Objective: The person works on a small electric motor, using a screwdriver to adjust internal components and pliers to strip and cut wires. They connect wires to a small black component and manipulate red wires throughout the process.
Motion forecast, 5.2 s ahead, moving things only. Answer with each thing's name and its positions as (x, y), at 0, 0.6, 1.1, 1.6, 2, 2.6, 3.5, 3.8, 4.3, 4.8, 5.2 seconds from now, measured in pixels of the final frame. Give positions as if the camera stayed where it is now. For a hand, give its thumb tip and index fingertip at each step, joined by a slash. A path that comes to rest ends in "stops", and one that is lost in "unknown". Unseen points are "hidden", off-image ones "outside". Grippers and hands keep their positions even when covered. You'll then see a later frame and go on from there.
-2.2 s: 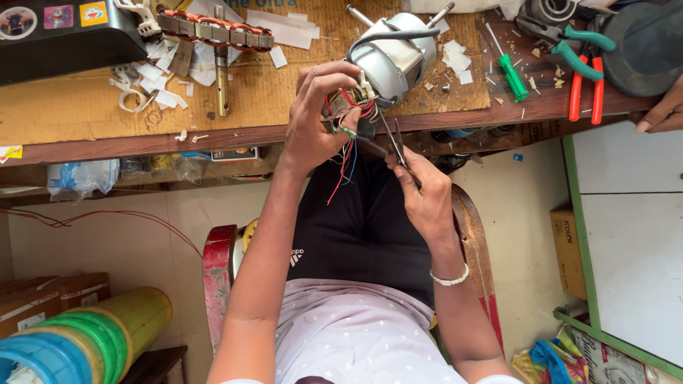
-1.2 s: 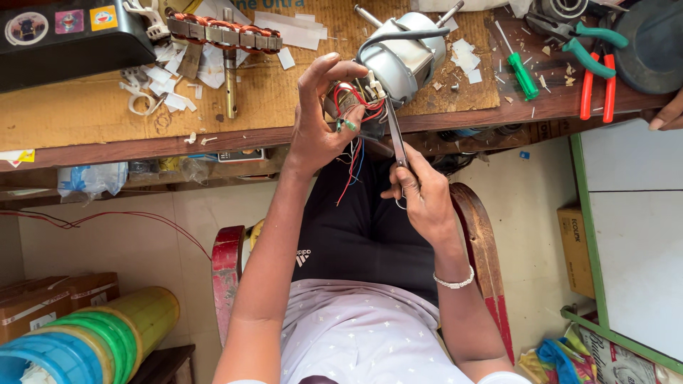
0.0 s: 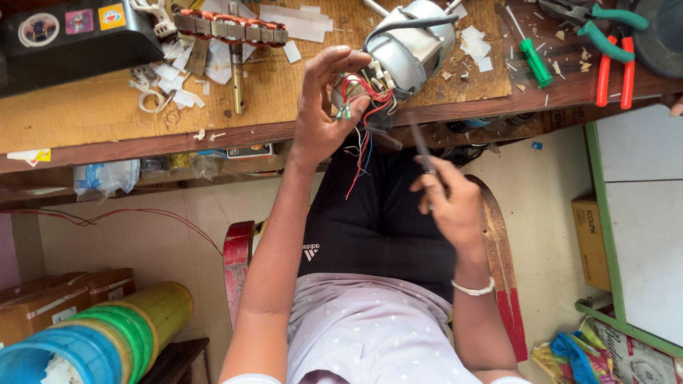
metal scissors: (423, 155) (437, 163) (410, 141) (402, 134) (495, 72) (549, 61) stops
bundle of red and coloured wires with white caps: (367, 105) (375, 109) (371, 109) (372, 105) (371, 108) (368, 106) (388, 136) (393, 134) (402, 133) (388, 136) (388, 139)
left hand: (370, 98)/(345, 49) (374, 107)/(381, 74) (364, 97)/(381, 82) (360, 94)/(380, 78) (347, 95)/(343, 71) (378, 131)/(370, 109) (379, 165)/(393, 156) (396, 182)/(406, 174) (390, 129)/(403, 116) (310, 122)/(314, 117) (412, 174)/(404, 152)
right hand: (428, 170)/(422, 152) (444, 172)/(439, 146) (414, 166)/(413, 133) (403, 157)/(400, 124) (496, 114)/(495, 86) (401, 95)/(407, 81) (404, 153)/(408, 129) (400, 145)/(412, 120) (417, 157)/(421, 126) (431, 155)/(421, 145) (411, 166)/(406, 156)

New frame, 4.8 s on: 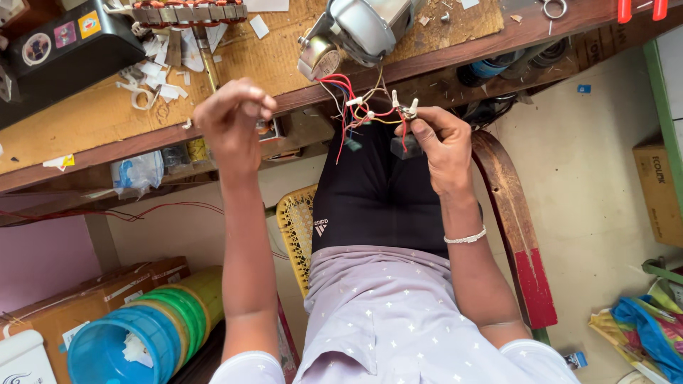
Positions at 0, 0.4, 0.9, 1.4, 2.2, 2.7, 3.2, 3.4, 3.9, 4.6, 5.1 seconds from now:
bundle of red and coloured wires with white caps: (365, 109) (359, 111) (353, 107) (339, 102) (349, 118) (346, 121) (358, 108) (356, 105) (365, 103) (340, 92) (340, 102)
small black capacitor: (406, 146) (388, 153) (367, 162) (358, 142) (361, 162) (370, 175) (370, 173) (377, 168) (386, 179) (381, 173) (362, 168)
left hand: (268, 102)/(271, 96) (383, 144)/(371, 122) (358, 134)/(361, 124) (337, 127)/(342, 117) (351, 152)/(362, 137) (350, 171)/(357, 158) (372, 123)/(375, 108) (360, 115)/(371, 108) (378, 133)/(387, 104) (350, 91)/(357, 75) (311, 113)/(318, 95)
right hand: (411, 124)/(403, 114) (390, 138)/(387, 127) (391, 128)/(383, 113) (405, 137)/(403, 132) (378, 145)/(372, 139) (373, 145)/(374, 139) (377, 140)/(374, 134) (386, 133)/(380, 127) (400, 130)/(389, 127) (377, 125)/(370, 121) (370, 131)/(366, 124)

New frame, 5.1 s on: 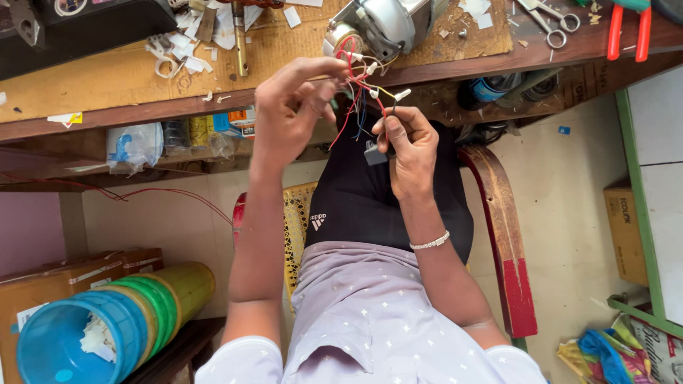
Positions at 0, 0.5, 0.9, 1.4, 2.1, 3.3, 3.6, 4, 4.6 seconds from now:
teal-handled needle-nose pliers: (632, 3) (632, 3) (632, 3) (632, 3) (632, 3) (634, 68) (669, 139) (375, 252) (420, 126)
bundle of red and coloured wires with white caps: (365, 85) (361, 89) (358, 89) (364, 86) (370, 59) (374, 86) (373, 87) (375, 85) (369, 86)
small black capacitor: (376, 155) (363, 159) (350, 161) (361, 137) (376, 105) (359, 131) (361, 131) hidden hidden
left hand: (339, 90)/(348, 72) (359, 90)/(361, 78) (345, 81)/(350, 79) (367, 103)/(366, 83) (348, 54)/(357, 40) (368, 103)/(378, 96) (359, 93)/(374, 90) (361, 92)/(374, 86) (386, 104)/(388, 94)
right hand: (388, 119)/(384, 113) (375, 121)/(370, 115) (367, 130)/(362, 121) (355, 131)/(354, 122) (559, 119)/(533, 122) (610, 86)/(646, 13) outside/(648, 105) (370, 262)/(362, 254) (424, 144)/(434, 105)

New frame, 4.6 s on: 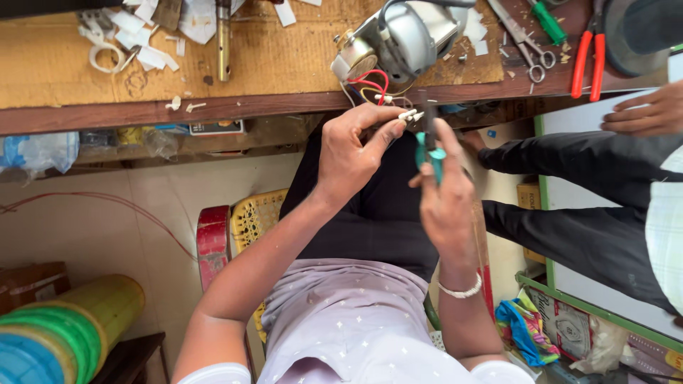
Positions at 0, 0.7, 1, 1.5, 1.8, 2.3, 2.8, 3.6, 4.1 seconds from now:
teal-handled needle-nose pliers: (429, 147) (421, 153) (413, 153) (404, 149) (406, 149) (406, 148) (406, 144) (412, 135) (408, 136)
right hand: (429, 166)/(442, 126) (401, 167)/(431, 120) (397, 166)/(404, 153) (388, 155)/(390, 149) (390, 157)/(400, 131) (392, 159)/(414, 121) (380, 150)/(393, 144) (408, 144)/(412, 115) (406, 155)/(417, 113)

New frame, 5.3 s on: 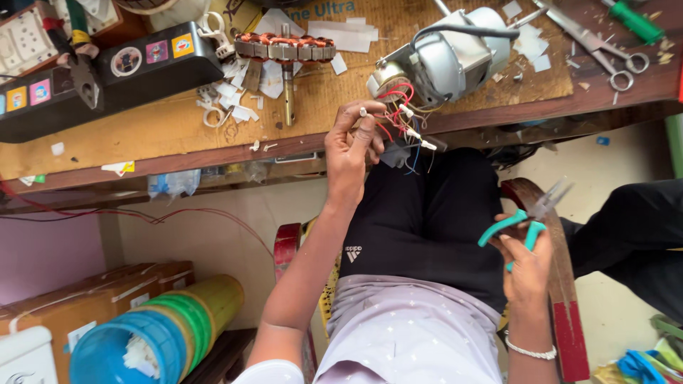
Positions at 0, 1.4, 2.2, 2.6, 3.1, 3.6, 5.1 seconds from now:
teal-handled needle-nose pliers: (527, 219) (517, 131) (499, 72) (541, 92) (438, 218) (426, 188) (421, 195)
bundle of red and coloured wires with white caps: (403, 119) (410, 139) (430, 148) (435, 139) (432, 144) (421, 150) (420, 153)
small black capacitor: (395, 156) (399, 179) hidden hidden hidden hidden hidden
left hand: (370, 120)/(380, 113) (393, 171)/(399, 168) (416, 193)/(423, 183) (418, 192)/(427, 179) (408, 193)/(411, 179) (410, 199)/(406, 190) (399, 199)/(398, 193)
right hand: (504, 235)/(519, 220) (501, 141)/(514, 118) (481, 85)/(501, 29) (513, 115)/(554, 58) (442, 244)/(437, 194) (426, 214)/(424, 169) (410, 211)/(412, 189)

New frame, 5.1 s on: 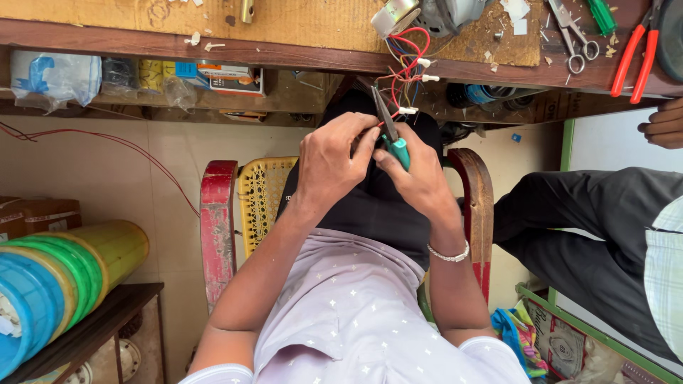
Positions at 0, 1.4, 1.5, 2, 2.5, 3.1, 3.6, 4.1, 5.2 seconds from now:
teal-handled needle-nose pliers: (392, 137) (396, 182) (391, 181) (405, 163) (392, 174) (383, 172) (388, 173) (396, 189) (478, 196)
small black capacitor: hidden (355, 187) (355, 184) (378, 185) hidden hidden hidden hidden (417, 226)
left hand: (375, 130)/(374, 123) (364, 139)/(367, 148) (363, 141)/(368, 147) (373, 175)/(367, 176) (373, 169)/(380, 160) (369, 165)/(370, 156) (373, 171)/(375, 159) (379, 181)/(385, 179) (410, 201)/(418, 209)
right hand: (378, 153)/(383, 130) (386, 197)/(385, 172) (382, 197)/(380, 172) (390, 174)/(388, 149) (378, 184)/(376, 167) (374, 186)/(374, 165) (377, 187)/(377, 173) (375, 193)/(379, 176) (450, 191)/(464, 178)

